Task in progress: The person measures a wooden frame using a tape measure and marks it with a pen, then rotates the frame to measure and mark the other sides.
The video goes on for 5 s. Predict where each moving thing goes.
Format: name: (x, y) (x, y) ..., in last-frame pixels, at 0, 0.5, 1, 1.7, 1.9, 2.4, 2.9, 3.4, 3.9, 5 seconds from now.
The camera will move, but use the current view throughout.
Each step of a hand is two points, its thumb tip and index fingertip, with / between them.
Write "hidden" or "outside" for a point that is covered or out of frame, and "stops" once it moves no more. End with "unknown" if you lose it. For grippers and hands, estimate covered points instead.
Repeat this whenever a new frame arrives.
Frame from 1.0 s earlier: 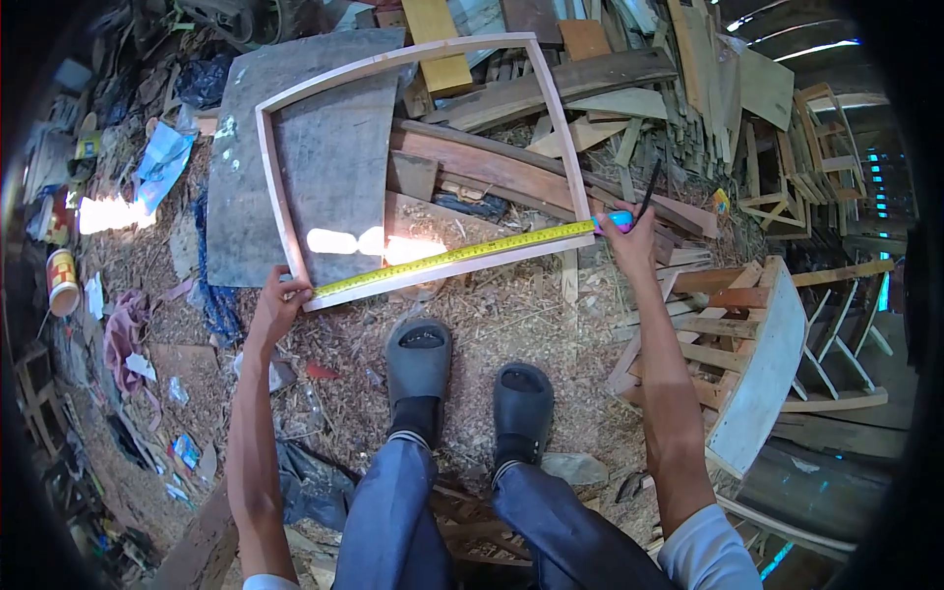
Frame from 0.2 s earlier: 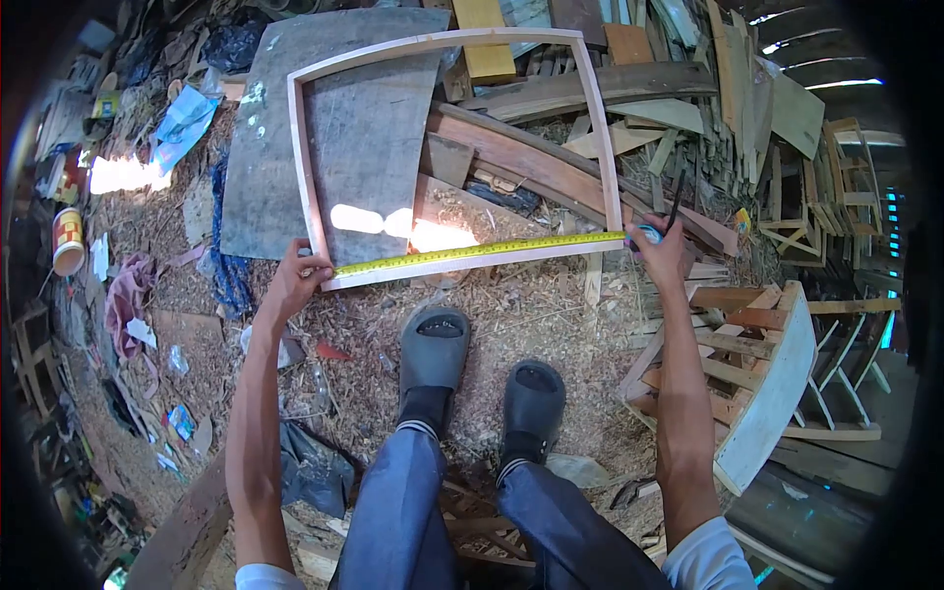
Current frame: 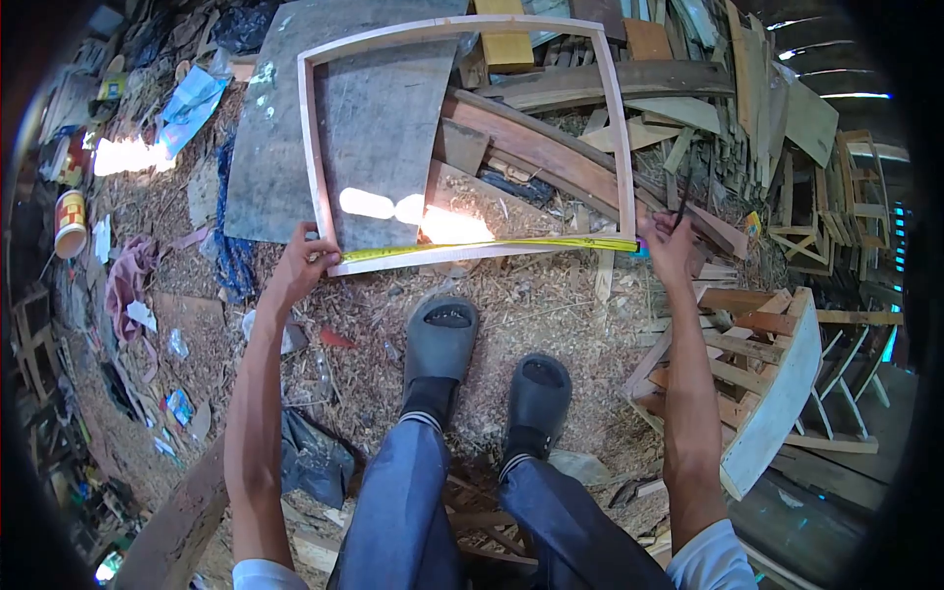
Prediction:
blue and pink tape measure with yellow blade: (643, 248) (650, 249) (651, 246) (652, 237) (651, 233) (650, 233) (652, 237) (653, 236) (656, 229) (667, 226)
black pen: (683, 204) (678, 238) (690, 257) (702, 211) (704, 207) (700, 204) (700, 206) (700, 199) (694, 201) (705, 195)
right hand: (647, 219)/(667, 218) (627, 270)/(662, 252) (648, 256)/(658, 247) (653, 222)/(655, 231) (658, 217)/(660, 228) (651, 217)/(660, 227) (656, 214)/(667, 230) (657, 208)/(680, 225) (646, 229)/(678, 227) (652, 216)/(689, 221)

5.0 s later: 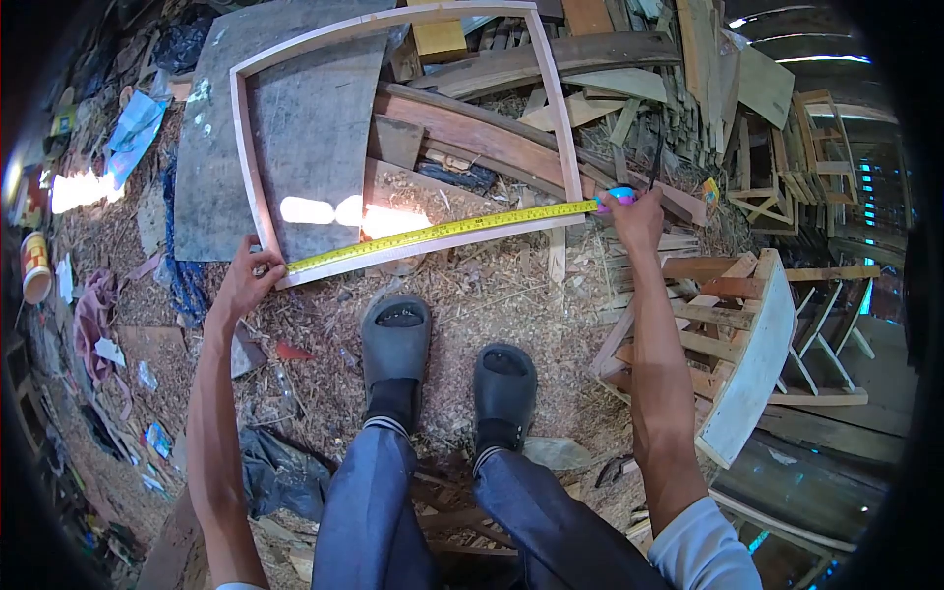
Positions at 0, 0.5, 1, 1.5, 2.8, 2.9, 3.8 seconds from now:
blue and pink tape measure with yellow blade: (615, 199) (602, 204) (600, 205) (597, 206) stops
black pen: (655, 164) (641, 173) (665, 159) (543, 226) (464, 252) stops
right hand: (599, 191)/(640, 192) (592, 196)/(630, 201) (631, 184)/(646, 175) (515, 219)/(512, 214) (439, 257)/(441, 245) stops

